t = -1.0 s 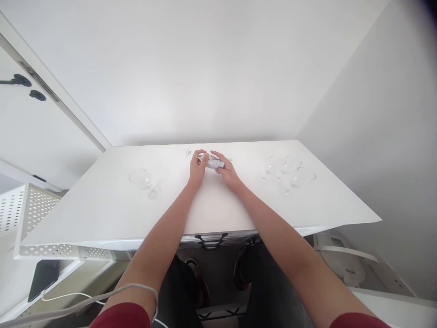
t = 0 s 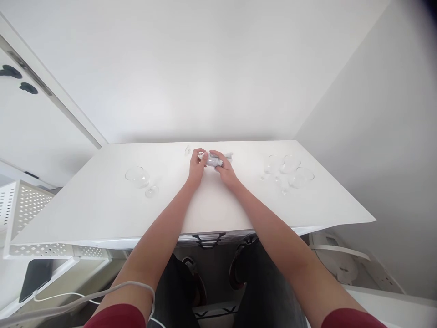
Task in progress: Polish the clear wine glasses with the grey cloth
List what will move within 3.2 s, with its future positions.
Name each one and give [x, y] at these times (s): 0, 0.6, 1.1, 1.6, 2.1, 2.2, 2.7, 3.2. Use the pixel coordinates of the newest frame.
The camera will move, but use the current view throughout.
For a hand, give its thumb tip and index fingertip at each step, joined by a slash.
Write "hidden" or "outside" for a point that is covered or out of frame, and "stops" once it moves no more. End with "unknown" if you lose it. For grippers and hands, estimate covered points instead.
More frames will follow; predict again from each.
grey cloth: [214, 160] [217, 160] [221, 154] [221, 156] [225, 152] [225, 152] [218, 151] [223, 165]
clear wine glass: [205, 158] [206, 159] [207, 152] [204, 148] [215, 153] [215, 153] [213, 154] [217, 159]
left hand: [207, 153]/[206, 152] [208, 153]/[211, 153] [209, 153]/[207, 149] [198, 149]/[198, 148] [217, 158]/[217, 158] [217, 158]/[217, 159] [211, 153]/[214, 162] [217, 157]/[218, 172]
right hand: [215, 170]/[210, 152] [219, 167]/[215, 149] [224, 154]/[222, 150] [230, 154]/[234, 155] [220, 155]/[223, 153] [220, 156]/[225, 151] [239, 148]/[225, 154] [226, 156]/[220, 149]

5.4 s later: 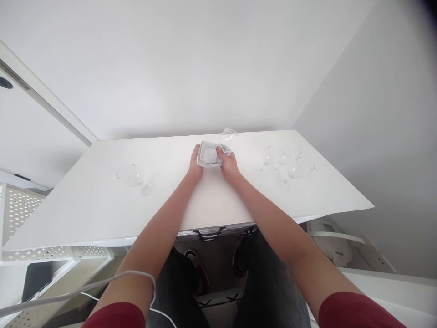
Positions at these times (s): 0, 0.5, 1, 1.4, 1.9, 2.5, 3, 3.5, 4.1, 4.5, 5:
grey cloth: [210, 154] [205, 168] [225, 151] [217, 153] [214, 153] [212, 152] [207, 158] [216, 164] [245, 201] [274, 238] [278, 237]
clear wine glass: [226, 141] [204, 150] [198, 145] [207, 150] [196, 146] [193, 146] [190, 147] [210, 150] [239, 170] [269, 173] [269, 174]
left hand: [209, 149]/[207, 149] [205, 146]/[204, 142] [197, 146]/[192, 135] [215, 158]/[207, 141] [195, 143]/[195, 140] [191, 142]/[191, 140] [189, 142]/[189, 140] [216, 154]/[211, 141] [227, 177]/[233, 156] [225, 168]/[232, 160] [224, 162]/[221, 170]
right hand: [217, 146]/[214, 149] [201, 159]/[206, 164] [231, 145]/[229, 149] [218, 152]/[218, 154] [220, 144]/[213, 144] [209, 154]/[211, 145] [208, 160]/[205, 161] [213, 176]/[207, 172] [239, 201]/[232, 187] [274, 220]/[266, 193] [274, 219]/[266, 190]

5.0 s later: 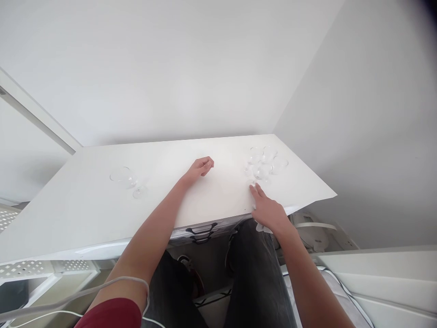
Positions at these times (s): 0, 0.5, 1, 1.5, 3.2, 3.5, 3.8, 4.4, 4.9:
grey cloth: [263, 227] [238, 237] [135, 201] [171, 172] [190, 155] [191, 158] stops
clear wine glass: [126, 179] [126, 179] [125, 180] [161, 142] [174, 153] [176, 152] [173, 153] [181, 151] [186, 150]
left hand: [213, 162]/[210, 170] [211, 160]/[196, 171] [205, 153]/[193, 166] [180, 145]/[186, 151] [163, 145]/[168, 151] [165, 145]/[171, 149] [161, 146]/[167, 149] [175, 144]/[179, 147] [178, 143]/[182, 142]
right hand: [259, 211]/[251, 187] [243, 221]/[236, 192] [139, 200]/[122, 174] [169, 143]/[172, 151] [195, 154]/[196, 155] [189, 159]/[192, 160] [192, 156]/[194, 157] [190, 157]/[195, 147] [193, 161]/[198, 139]

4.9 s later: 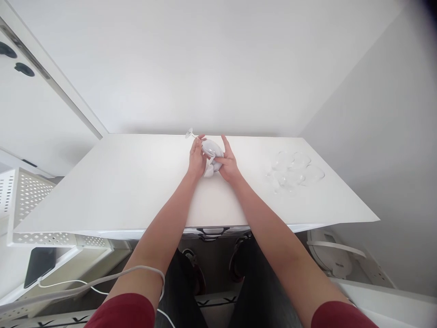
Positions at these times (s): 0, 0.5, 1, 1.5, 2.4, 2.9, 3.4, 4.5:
grey cloth: [212, 156] [213, 158] [212, 157] [211, 159] [227, 144] [230, 151] hidden [233, 151]
clear wine glass: [206, 146] [209, 145] [206, 148] [203, 149] [217, 144] [226, 149] [227, 149] [230, 153]
left hand: [201, 138]/[204, 137] [209, 141]/[208, 139] [210, 142]/[207, 142] [203, 140]/[203, 144] [216, 148]/[214, 143] [227, 159]/[217, 159] [224, 161]/[216, 160] [231, 161]/[227, 162]
right hand: [214, 159]/[221, 135] [214, 158]/[223, 136] [214, 160]/[218, 138] [214, 161]/[214, 140] [233, 143]/[230, 137] [240, 138]/[223, 148] unknown

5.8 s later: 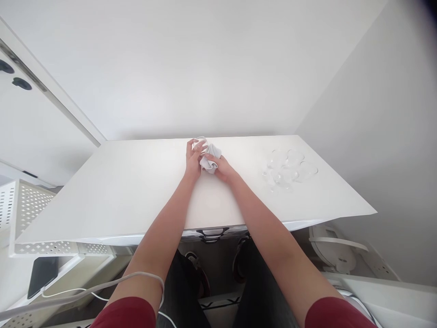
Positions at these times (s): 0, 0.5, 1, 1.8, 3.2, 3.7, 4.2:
grey cloth: [210, 157] [222, 150] [217, 153] [208, 157] [217, 157] [211, 161] [206, 173]
clear wine glass: [201, 148] [203, 148] [204, 149] [200, 148] [201, 148] [197, 147] [212, 151]
left hand: [204, 144]/[200, 142] [204, 147]/[196, 144] [204, 148]/[196, 144] [203, 146]/[196, 143] [206, 147]/[195, 142] [203, 146]/[191, 138] [219, 157]/[210, 142]
right hand: [206, 153]/[203, 154] [217, 145]/[216, 149] unknown

